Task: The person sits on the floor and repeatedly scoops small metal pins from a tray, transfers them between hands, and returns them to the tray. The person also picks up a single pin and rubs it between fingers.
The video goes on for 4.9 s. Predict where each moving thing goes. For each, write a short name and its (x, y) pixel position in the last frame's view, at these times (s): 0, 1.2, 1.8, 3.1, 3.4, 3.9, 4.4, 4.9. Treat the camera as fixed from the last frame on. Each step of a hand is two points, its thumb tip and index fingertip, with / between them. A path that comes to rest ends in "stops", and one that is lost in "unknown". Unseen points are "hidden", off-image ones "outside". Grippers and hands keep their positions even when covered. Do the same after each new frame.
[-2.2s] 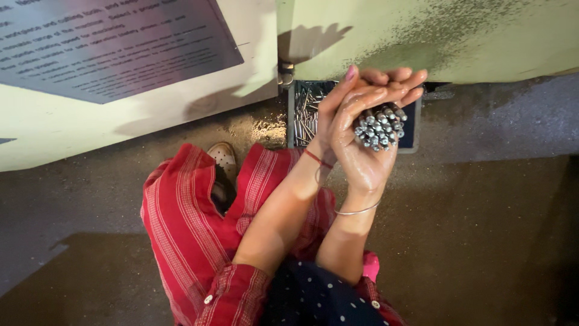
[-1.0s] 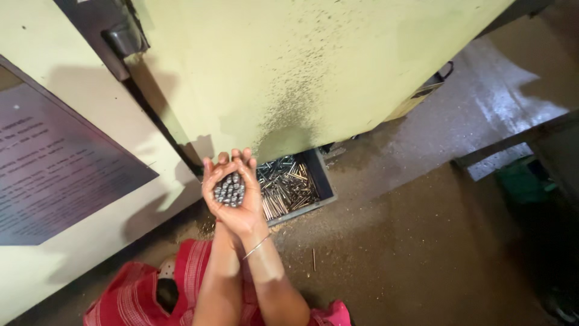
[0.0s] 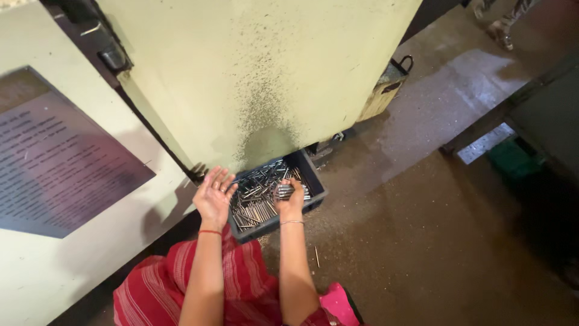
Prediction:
bundle of metal pins: (285, 191) (268, 193) (259, 208) (261, 204) (260, 202) hidden hidden hidden
left hand: (207, 176)/(220, 167) (196, 182)/(201, 178) (202, 180)/(209, 176) (199, 177)/(210, 176) (200, 177)/(210, 175) (203, 176)/(212, 175) (196, 175)/(208, 167) (201, 172)/(213, 165)
right hand: (293, 171)/(292, 176) (258, 172)/(262, 175) (250, 216)/(261, 201) (257, 202)/(261, 193) (257, 196)/(261, 193) (258, 198)/(261, 196) (257, 206)/(255, 205) (255, 214)/(263, 201)

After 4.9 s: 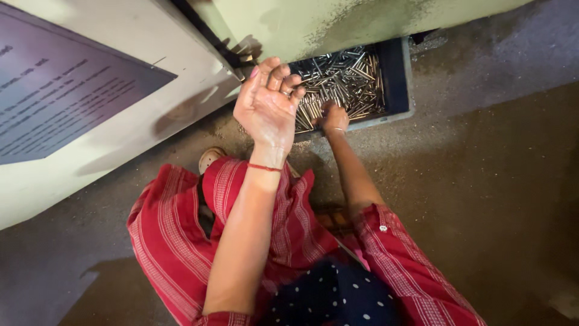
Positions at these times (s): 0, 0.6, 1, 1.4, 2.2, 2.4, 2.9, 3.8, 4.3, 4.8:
left hand: (253, 73)/(274, 62) (260, 81)/(281, 70) (270, 79)/(289, 74) (278, 81)/(295, 82) (290, 83)/(305, 84) (282, 80)/(294, 79) (289, 82)/(303, 82) (285, 80)/(302, 75) stops
right hand: (307, 118)/(322, 103) (337, 80)/(347, 78) (326, 93)/(354, 64) (325, 92)/(358, 58) (329, 84)/(351, 66) (331, 86)/(345, 79) (339, 71)/(351, 73) (333, 107)/(346, 103) (340, 90)/(353, 82) (348, 89)/(358, 91)

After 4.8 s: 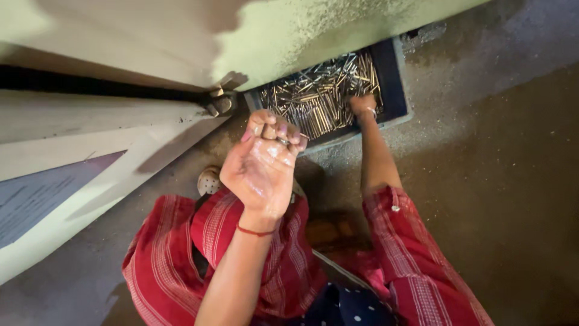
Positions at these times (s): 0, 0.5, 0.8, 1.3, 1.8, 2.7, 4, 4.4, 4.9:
bundle of metal pins: hidden hidden (348, 98) (371, 85) (357, 97) (431, 166) (285, 211) (275, 240) (271, 253)
left hand: (247, 136)/(266, 124) (250, 134)/(270, 124) (250, 133)/(267, 124) (241, 133)/(261, 123) (250, 124)/(268, 113) (289, 139)/(332, 122) (187, 171)/(254, 120) (182, 197)/(241, 160) (177, 199)/(233, 166)
right hand: (341, 94)/(352, 94) (329, 92)/(347, 82) (330, 105)/(333, 101) (373, 57)/(369, 56) (337, 99)/(343, 93) (429, 145)/(438, 141) (226, 187)/(261, 200) (216, 208)/(252, 223) (211, 216)/(249, 233)

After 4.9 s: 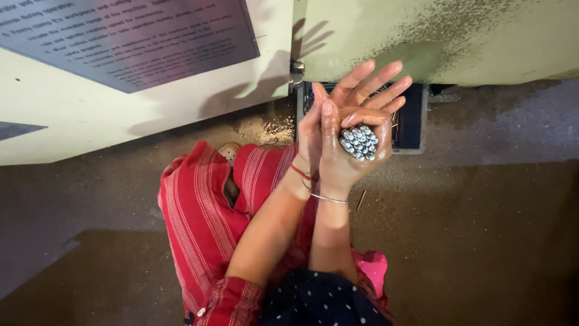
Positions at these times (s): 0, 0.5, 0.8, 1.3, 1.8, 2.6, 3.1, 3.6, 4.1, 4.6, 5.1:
bundle of metal pins: (359, 142) (371, 136) (375, 134) (375, 134) (375, 134) (378, 131) (370, 136) (373, 139) stops
left hand: (308, 85)/(367, 68) (318, 83)/(369, 67) (320, 85)/(370, 68) (321, 86)/(368, 69) (321, 87)/(367, 68) (318, 86)/(364, 68) (346, 72)/(375, 63) (361, 96)/(385, 71) stops
right hand: (329, 103)/(349, 123) (340, 101)/(359, 118) (345, 100)/(365, 116) (343, 100)/(365, 118) (344, 100)/(365, 118) (343, 101)/(367, 117) (412, 102)/(399, 117) (390, 97)/(397, 119) (384, 104)/(394, 115) (386, 106)/(396, 119) (388, 99)/(397, 121)

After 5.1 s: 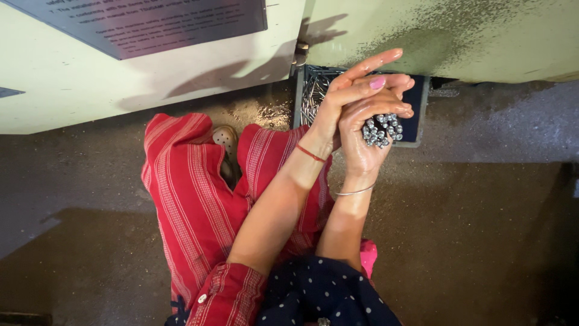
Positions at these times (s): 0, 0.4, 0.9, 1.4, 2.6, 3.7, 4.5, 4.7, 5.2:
bundle of metal pins: (382, 129) (381, 130) (381, 130) (381, 131) (374, 127) (376, 128) (413, 111) (371, 107) (349, 113)
left hand: (378, 81)/(396, 52) (378, 82)/(397, 54) (378, 82)/(398, 54) (378, 82)/(397, 55) (370, 76)/(393, 48) (368, 77)/(392, 51) (332, 45)/(364, 33) (328, 46)/(358, 34) (340, 45)/(370, 36)
right hand: (400, 86)/(408, 110) (399, 89)/(406, 107) (400, 89)/(405, 102) (401, 88)/(402, 104) (405, 84)/(405, 96) (410, 81)/(405, 102) (444, 80)/(429, 92) (367, 83)/(368, 93) (329, 114)/(347, 111)

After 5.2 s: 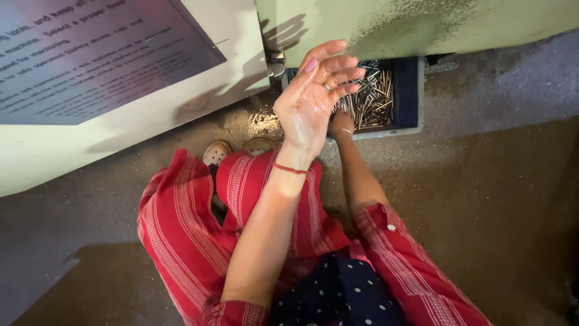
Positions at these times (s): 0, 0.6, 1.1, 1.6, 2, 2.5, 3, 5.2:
single metal pin: (361, 182) (361, 182) (361, 182) (361, 182) (369, 179) (383, 173) (406, 164) hidden
left hand: (311, 63)/(343, 44) (320, 65)/(347, 43) (313, 64)/(341, 48) (313, 65)/(339, 47) (315, 64)/(340, 50) (333, 85)/(357, 75) (376, 99)/(388, 75) (219, 79)/(231, 59)
right hand: (322, 113)/(340, 106) (315, 123)/(334, 101) (317, 120)/(341, 94) (310, 139)/(316, 124) (359, 174)/(369, 178) (349, 166)/(359, 167) (398, 163)/(403, 161) unknown

